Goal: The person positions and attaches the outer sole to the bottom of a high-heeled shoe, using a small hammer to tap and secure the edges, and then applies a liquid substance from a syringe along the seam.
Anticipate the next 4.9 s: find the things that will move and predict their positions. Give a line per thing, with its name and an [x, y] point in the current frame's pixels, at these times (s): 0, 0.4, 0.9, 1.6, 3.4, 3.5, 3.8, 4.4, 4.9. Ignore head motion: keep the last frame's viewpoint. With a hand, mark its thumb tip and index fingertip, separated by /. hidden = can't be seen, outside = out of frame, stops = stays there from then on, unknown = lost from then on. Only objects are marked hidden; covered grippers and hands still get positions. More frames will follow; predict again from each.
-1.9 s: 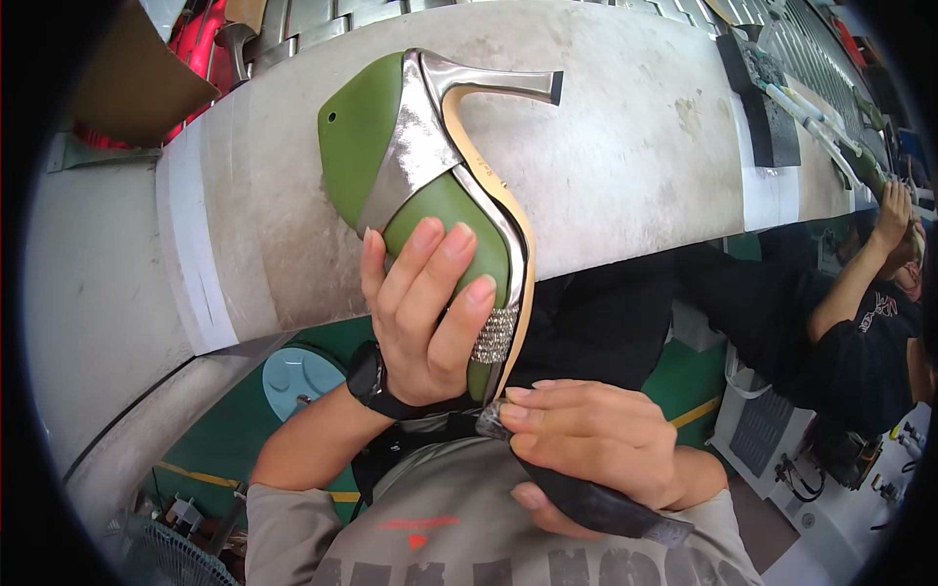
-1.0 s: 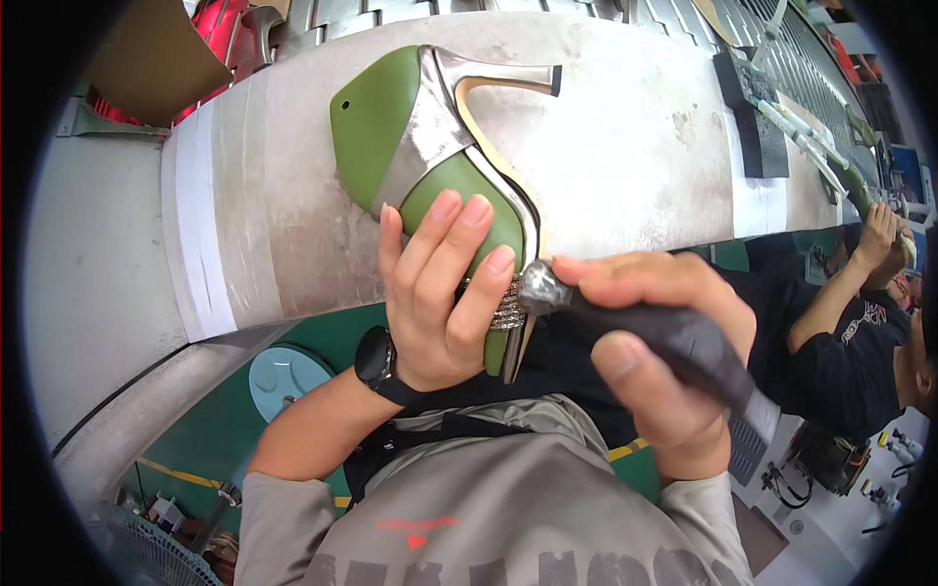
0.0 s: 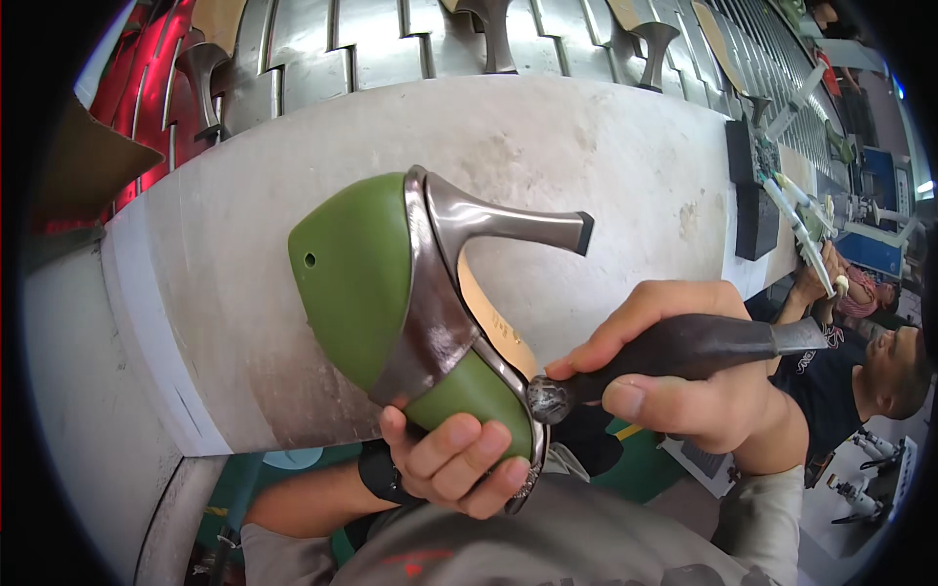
green high-heeled shoe with silver straps and tan sole: [428, 334] [442, 348] [436, 336] [436, 338] [395, 377] [401, 381] [257, 375] outside outside
small dark cobbler's hammer: [682, 349] [647, 324] [644, 315] [650, 272] [663, 419] [653, 387] [640, 253] stops
left hand: [511, 450]/[520, 454] [530, 466]/[533, 469] [518, 440]/[531, 454] [512, 442]/[523, 449] [481, 436]/[448, 454] [486, 442]/[439, 457] [161, 534]/[139, 386] [265, 144]/[326, 116] [464, 383]/[458, 365]
right hand: [606, 394]/[586, 360] [562, 375]/[542, 322] [565, 339]/[547, 295] [552, 324]/[531, 289] [619, 416]/[609, 391] [615, 376]/[611, 339] [587, 427]/[604, 321] outside [544, 7]/outside

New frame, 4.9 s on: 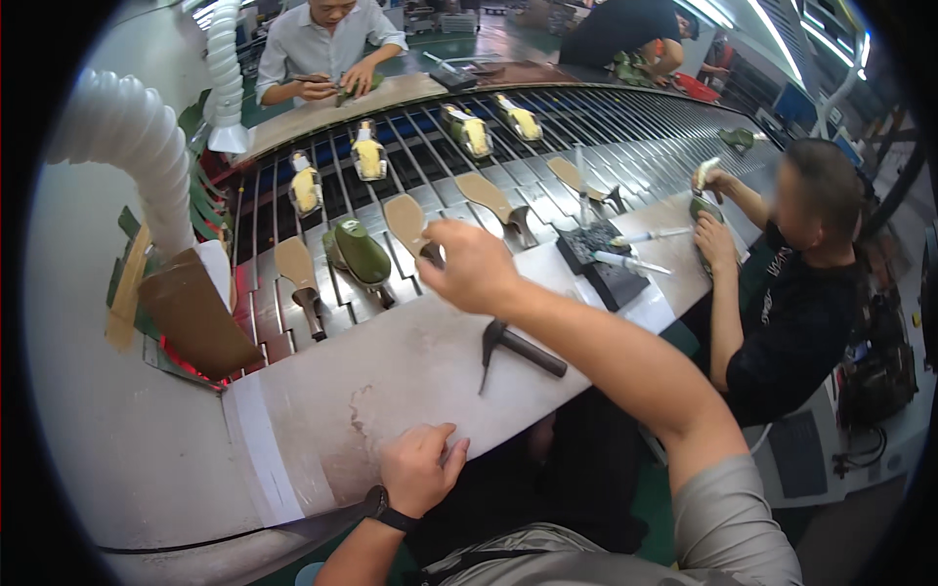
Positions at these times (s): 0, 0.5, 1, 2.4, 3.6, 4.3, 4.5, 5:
green lasted shoe upper with silver straps: [517, 119] [517, 119] [517, 119] [367, 380] [253, 391] [296, 380] stops
tan outer sole with silver heel: [577, 180] [577, 180] [592, 129] [433, 350] [411, 334] [386, 354] [386, 351] [428, 381]
left hand: [461, 439]/[452, 425] [458, 449]/[449, 438] [436, 399]/[435, 394] [424, 490]/[421, 471] [225, 425]/[217, 330] [189, 366]/[229, 318] [198, 358]/[242, 314] [218, 340]/[278, 302]
right hand: [420, 259]/[430, 235] [622, 188]/[623, 175] [593, 134]/[602, 136] [422, 365]/[397, 369] [432, 325]/[435, 319] [415, 382]/[435, 412] [425, 386]/[440, 409] [484, 448]/[486, 439]

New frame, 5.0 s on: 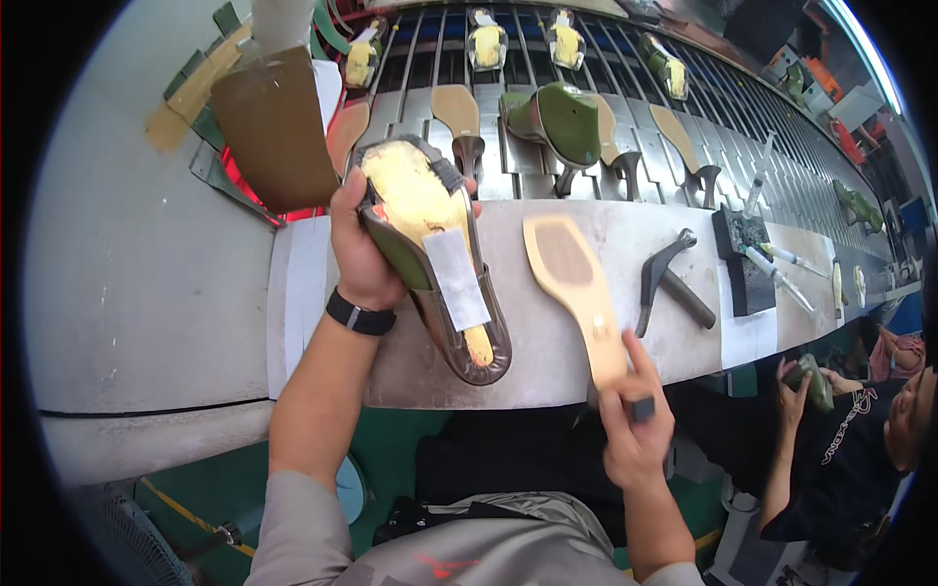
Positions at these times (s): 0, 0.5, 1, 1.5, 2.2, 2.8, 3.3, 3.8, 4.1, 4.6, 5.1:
green lasted shoe upper with silver straps: [432, 249] [500, 301] [498, 379] [488, 453] [496, 475] [512, 394] [511, 398] [526, 362] [478, 400] [418, 461] [428, 419]
tan outer sole with silver heel: [583, 300] [601, 403] [537, 458] [517, 497] [518, 516] [535, 498] [618, 405] [622, 400] [519, 510] [379, 527] [361, 478]
left hand: [343, 164]/[437, 144] [449, 260]/[503, 135] [512, 417]/[543, 302] outside/[545, 390] [418, 553]/[550, 415] [492, 344]/[554, 356] [550, 264]/[610, 208] [580, 386]/[616, 206] [412, 468]/[489, 368] [340, 441]/[326, 389] [332, 362]/[302, 313]
right hand: [602, 393]/[608, 385] [594, 437]/[580, 421] [555, 489]/[519, 475] [541, 509]/[533, 520] [537, 514]/[549, 532] [557, 507]/[540, 509] [664, 404]/[586, 406] [660, 403]/[582, 395] [581, 508]/[533, 507] [424, 552]/[442, 545] [418, 517]/[440, 518]

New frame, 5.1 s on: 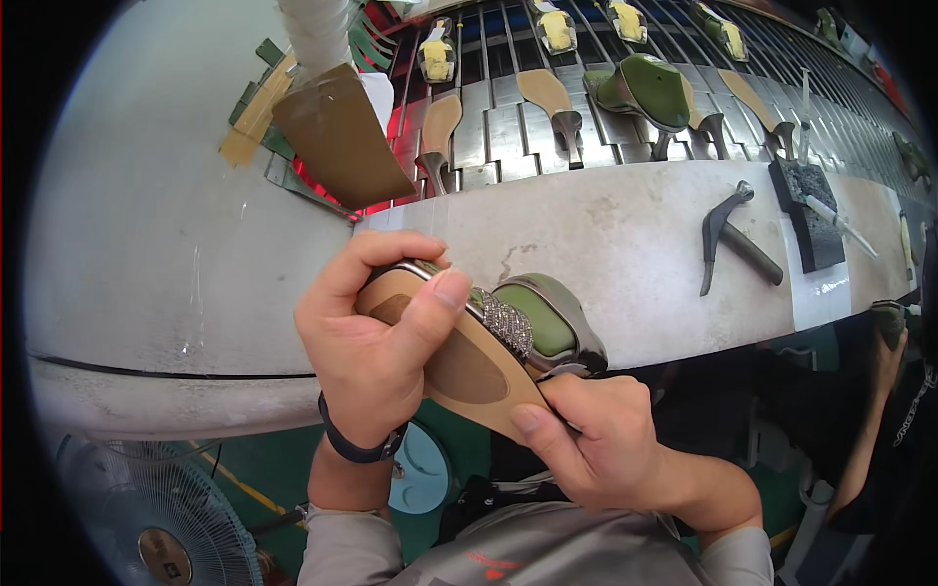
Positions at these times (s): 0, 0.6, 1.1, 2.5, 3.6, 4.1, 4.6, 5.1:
green lasted shoe upper with silver straps: [525, 322] [544, 299] [540, 310] [618, 305] [517, 264] [505, 290] [555, 320] [556, 320]
tan outer sole with silver heel: [472, 369] [580, 246] [554, 252] [596, 337] [535, 306] [541, 333] [587, 313] [591, 310]
left hand: [457, 277]/[434, 248] [493, 94]/[535, 81] [468, 108]/[517, 89] [482, 237]/[544, 238] [444, 207]/[573, 236] [524, 203]/[550, 216] [559, 161]/[603, 204] [580, 186]/[592, 208]
right hand: [512, 411]/[530, 417] [631, 238]/[584, 276] [581, 273]/[571, 310] [708, 362]/[690, 324] [558, 309]/[539, 269] [551, 272]/[532, 243] [581, 231]/[603, 219] [590, 262]/[608, 234]

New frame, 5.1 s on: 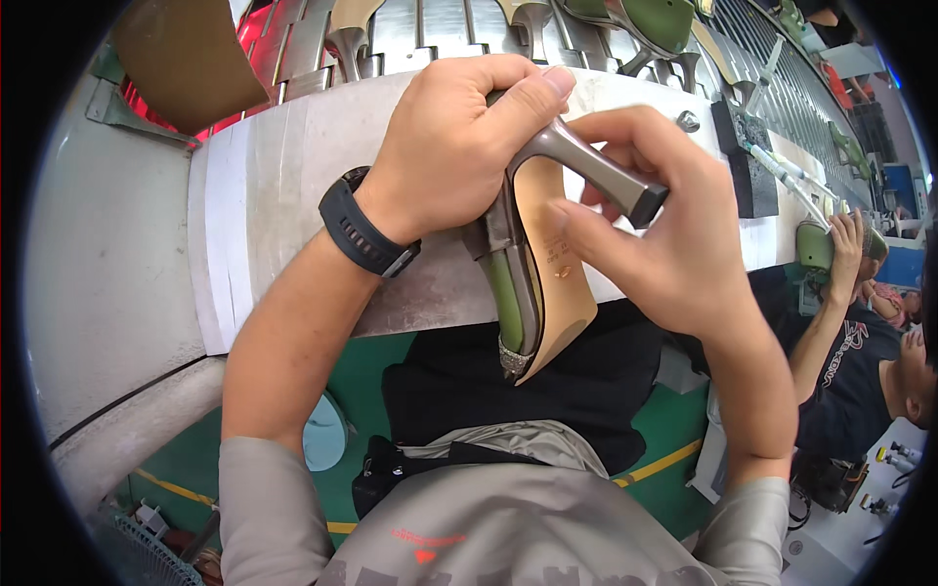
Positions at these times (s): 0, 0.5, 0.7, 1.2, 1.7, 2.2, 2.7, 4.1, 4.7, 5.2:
green lasted shoe upper with silver straps: [503, 264] [505, 267] [503, 262] [511, 274] [512, 284] [524, 284] [543, 270] [532, 221] [531, 206] [543, 208]
tan outer sole with silver heel: [554, 249] [555, 241] [553, 242] [560, 250] [563, 253] [572, 254] [584, 237] [528, 290] [538, 264] [549, 261]
left hand: [558, 78]/[552, 113] [559, 67]/[567, 110] [563, 60]/[564, 114] [552, 77]/[570, 100] [549, 72]/[569, 96] [561, 75]/[574, 94] [555, 64]/[565, 85] [514, 333]/[508, 237] [512, 269]/[511, 211] [521, 270]/[512, 208]
right hand: [560, 184]/[585, 148] [517, 188]/[531, 189] [515, 187]/[524, 186] [547, 228]/[543, 203] [540, 235]/[534, 197] [532, 208]/[533, 172] [585, 284]/[566, 177] [563, 278]/[562, 182] [570, 245]/[582, 223] [593, 228]/[613, 221]

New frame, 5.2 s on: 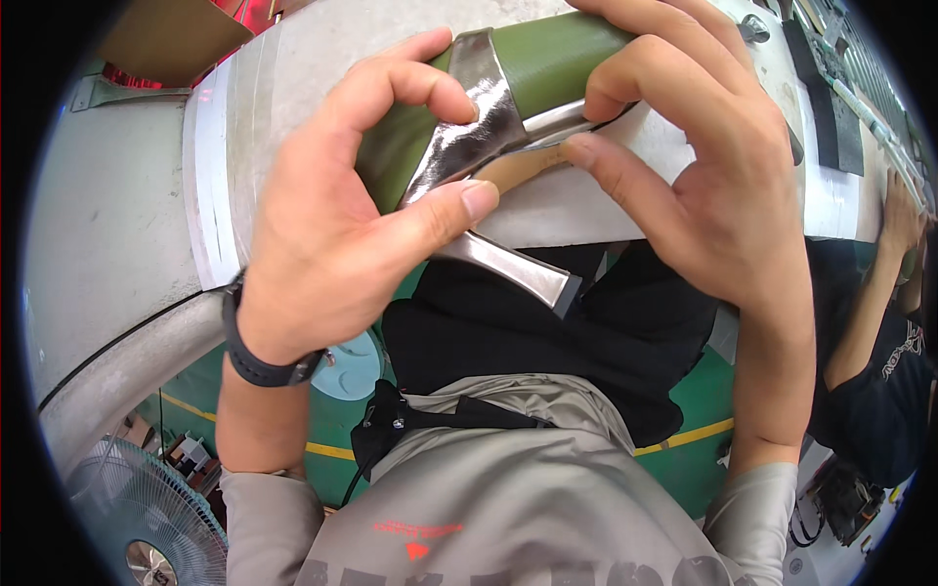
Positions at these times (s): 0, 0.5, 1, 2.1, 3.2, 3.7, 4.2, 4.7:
small dark cobbler's hammer: [755, 41] [755, 41] [755, 41] [804, 147] outside [810, 104] [612, 274] [574, 291]
green lasted shoe upper with silver straps: [498, 95] [520, 75] [522, 82] [584, 78] [589, 71] [576, 71] [574, 77] [535, 87]
tan outer sole with silver heel: [513, 170] [523, 178] [546, 159] [627, 104] [623, 84] [618, 75] [599, 112] [559, 143]
left hand: [476, 184]/[458, 100] [525, 160]/[498, 19] [518, 152]/[503, 25] [603, 147]/outside [598, 174]/outside [581, 162]/outside [555, 142]/outside [535, 113]/[528, 35]
right hand: [589, 127]/[607, 108] [592, 150]/[595, 114] [606, 130]/[603, 56] [728, 102]/[725, 57] outside [692, 129]/[679, 53] [549, 228]/[566, 159] [526, 274]/[526, 200]

